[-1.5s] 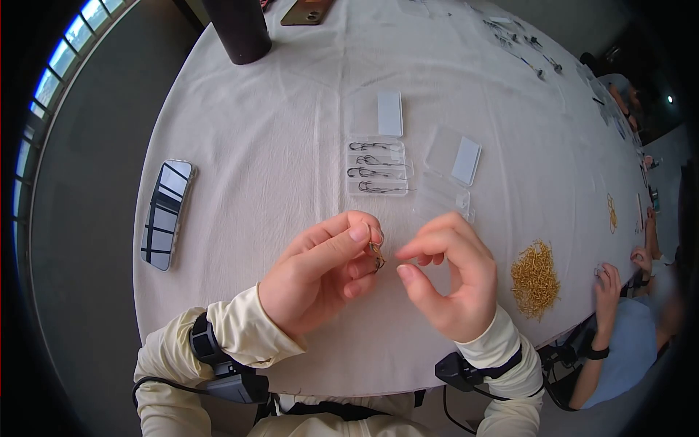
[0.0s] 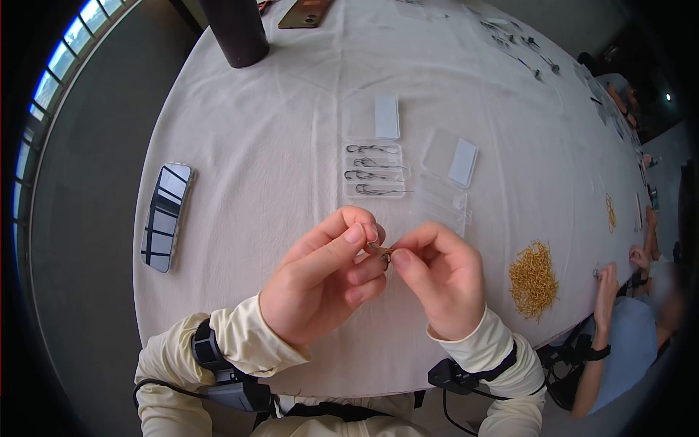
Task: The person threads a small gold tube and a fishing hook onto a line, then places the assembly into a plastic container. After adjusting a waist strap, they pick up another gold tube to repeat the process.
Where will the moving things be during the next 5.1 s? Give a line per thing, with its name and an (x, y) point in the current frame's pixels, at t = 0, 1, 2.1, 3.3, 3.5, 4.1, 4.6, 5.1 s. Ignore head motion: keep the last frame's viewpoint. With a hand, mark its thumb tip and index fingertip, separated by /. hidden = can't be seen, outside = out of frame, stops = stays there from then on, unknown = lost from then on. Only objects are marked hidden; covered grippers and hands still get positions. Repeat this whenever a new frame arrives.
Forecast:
fishing hook rig with line and gold tube: (381, 253) (374, 257) (390, 276) (390, 278) (399, 269) (404, 264) (401, 262) (398, 258)
left hand: (356, 222)/(367, 230) (355, 224)/(364, 235) (368, 244)/(377, 254) (376, 250)/(385, 260) (377, 252)/(379, 254) (383, 276)/(384, 269) (378, 266)/(375, 263) (370, 243)/(368, 254)
right hand: (397, 253)/(396, 251) (404, 273)/(406, 262) (407, 279)/(411, 276) (407, 276)/(410, 273) (419, 267)/(419, 262) (416, 261)/(421, 258) (411, 263)/(416, 258) (419, 256)/(414, 250)

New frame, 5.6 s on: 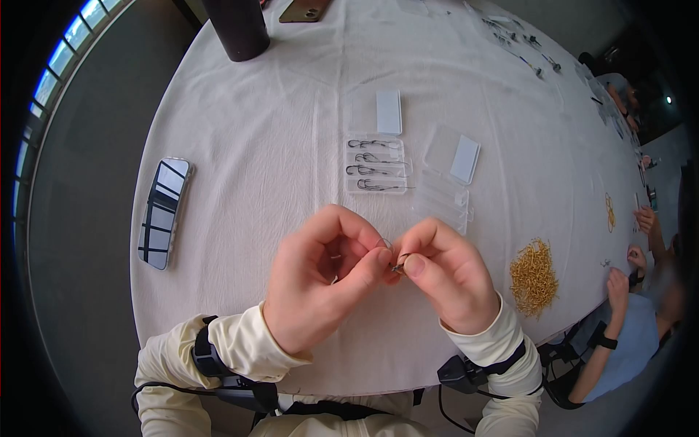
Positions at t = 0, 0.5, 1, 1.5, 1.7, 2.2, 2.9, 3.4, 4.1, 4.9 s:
fishing hook rig with line and gold tube: (399, 265) (399, 258) (395, 260) (401, 255) (405, 253) (402, 260) (399, 250) stops
left hand: (384, 251)/(375, 251) (381, 254)/(378, 259) (384, 248)/(382, 261) (378, 251)/(382, 258) (373, 259)/(386, 258) (380, 270)/(381, 264) (379, 253)/(383, 249) (371, 238)/(371, 242) (369, 228)/(379, 248) (364, 223)/(377, 237)
right hand: (410, 259)/(401, 257) (413, 251)/(405, 249) (405, 256)/(401, 252) (408, 255)/(416, 251) (412, 253)/(422, 249) (407, 259)/(415, 254) (411, 248)/(413, 244) (418, 245)/(414, 241) (418, 241)/(411, 237) (423, 244)/(418, 240)

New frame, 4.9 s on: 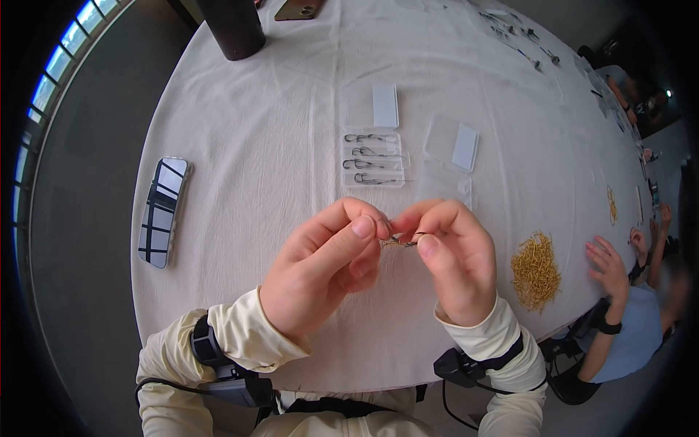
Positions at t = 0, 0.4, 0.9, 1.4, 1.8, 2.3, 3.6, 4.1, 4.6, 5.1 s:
fishing hook rig with line and gold tube: (401, 241) (403, 240) (397, 242) (396, 244) (395, 248) (398, 246) (390, 238) (388, 244) (405, 273) (411, 274)
left hand: (362, 219)/(376, 233) (369, 227)/(380, 238) (373, 225)/(381, 234) (378, 238)/(383, 238) (376, 241)/(378, 237) (379, 251)/(375, 244) (380, 253)/(376, 242) (371, 256)/(370, 242) (380, 272)/(383, 266) (388, 280)/(385, 274)
right hand: (423, 239)/(417, 235) (419, 235)/(414, 234) (403, 242)/(409, 237) (408, 248)/(415, 243) (403, 256)/(411, 254) (407, 262)/(412, 252) (411, 280)/(405, 244) (414, 294)/(398, 254) (424, 271)/(424, 258) (417, 274)/(421, 269)

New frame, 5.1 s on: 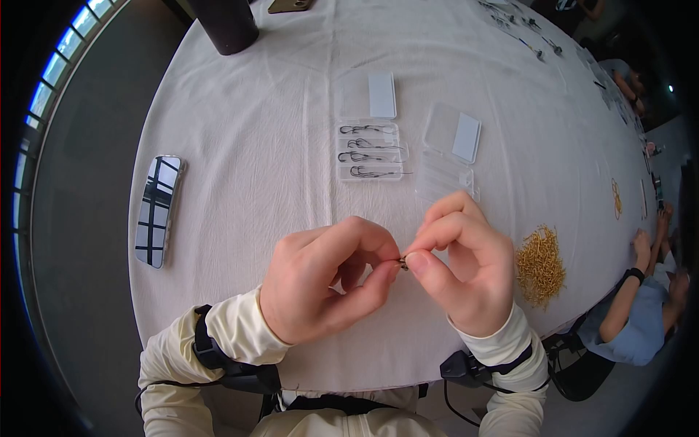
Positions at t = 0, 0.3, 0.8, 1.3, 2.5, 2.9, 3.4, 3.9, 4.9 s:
fishing hook rig with line and gold tube: (403, 262) (395, 262) (400, 276) (412, 254) (403, 238) (400, 242) (390, 248) (392, 246) (396, 247)
left hand: (378, 268)/(375, 261) (375, 268)/(370, 263) (379, 282)/(382, 274) (385, 265)/(383, 260) (365, 223)/(371, 231) (368, 223)/(371, 228) (371, 240)/(365, 232) (379, 243)/(373, 238) (381, 246)/(374, 240)
right hand: (409, 262)/(413, 256) (411, 261)/(413, 252) (418, 273)/(423, 271) (425, 251)/(432, 254) (430, 229)/(418, 234) (425, 232)/(418, 236) (404, 250)/(403, 247) (403, 250)/(408, 245) (411, 251)/(414, 246)

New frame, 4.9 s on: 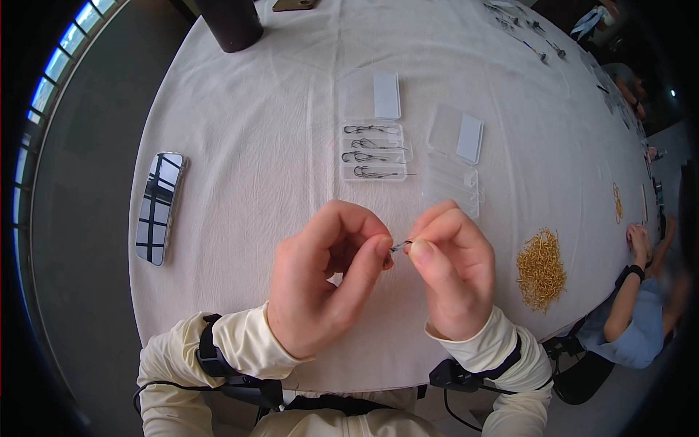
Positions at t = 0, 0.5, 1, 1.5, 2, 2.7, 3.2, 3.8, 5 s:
left hand: (382, 246)/(375, 240) (379, 249)/(377, 247) (385, 250)/(384, 248) (380, 252)/(376, 244) (376, 247)/(374, 241) (377, 251)/(374, 244) (378, 255)/(374, 247) (380, 257)/(378, 248) (377, 256)/(373, 257)
right hand: (413, 251)/(416, 247) (411, 253)/(417, 251) (415, 253)/(425, 255) (418, 256)/(416, 259) (411, 253)/(410, 249) (410, 263)/(420, 264) (401, 267)/(409, 261) (403, 265)/(414, 264) (417, 267)/(411, 268)

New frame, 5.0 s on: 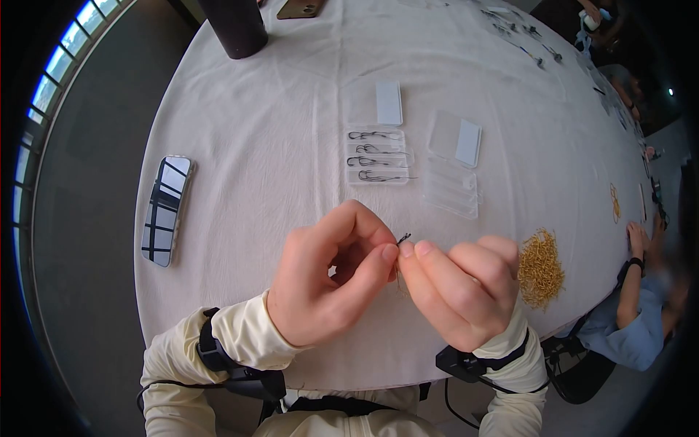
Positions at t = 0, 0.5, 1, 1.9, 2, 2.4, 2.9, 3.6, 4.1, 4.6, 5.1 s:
fishing hook rig with line and gold tube: (401, 245) (406, 258) (386, 243) (394, 250) (389, 248) (396, 233) (391, 220) (389, 213) (397, 216) stops
empty clear plastic box with open lid: (453, 163) (453, 163) (525, 142) hidden hidden hidden hidden hidden hidden hidden hidden
left hand: (384, 250)/(381, 252) (386, 264)/(380, 260) (373, 245)/(366, 246) (374, 252)/(371, 247) (374, 250)/(371, 245) (375, 242)/(371, 239) (377, 238)/(372, 229) (380, 222)/(378, 224) (387, 231)/(382, 231) (391, 227)/(389, 230) (390, 235)/(389, 237)
right hand: (421, 261)/(415, 261) (462, 237)/(461, 220) (547, 197)/(553, 182) (412, 258)/(419, 248) (407, 252)/(415, 247) (408, 236)/(418, 240) (400, 222)/(400, 224) (396, 224)/(392, 214) (404, 220)/(400, 216) (405, 218)/(400, 212) (401, 225)/(401, 216)

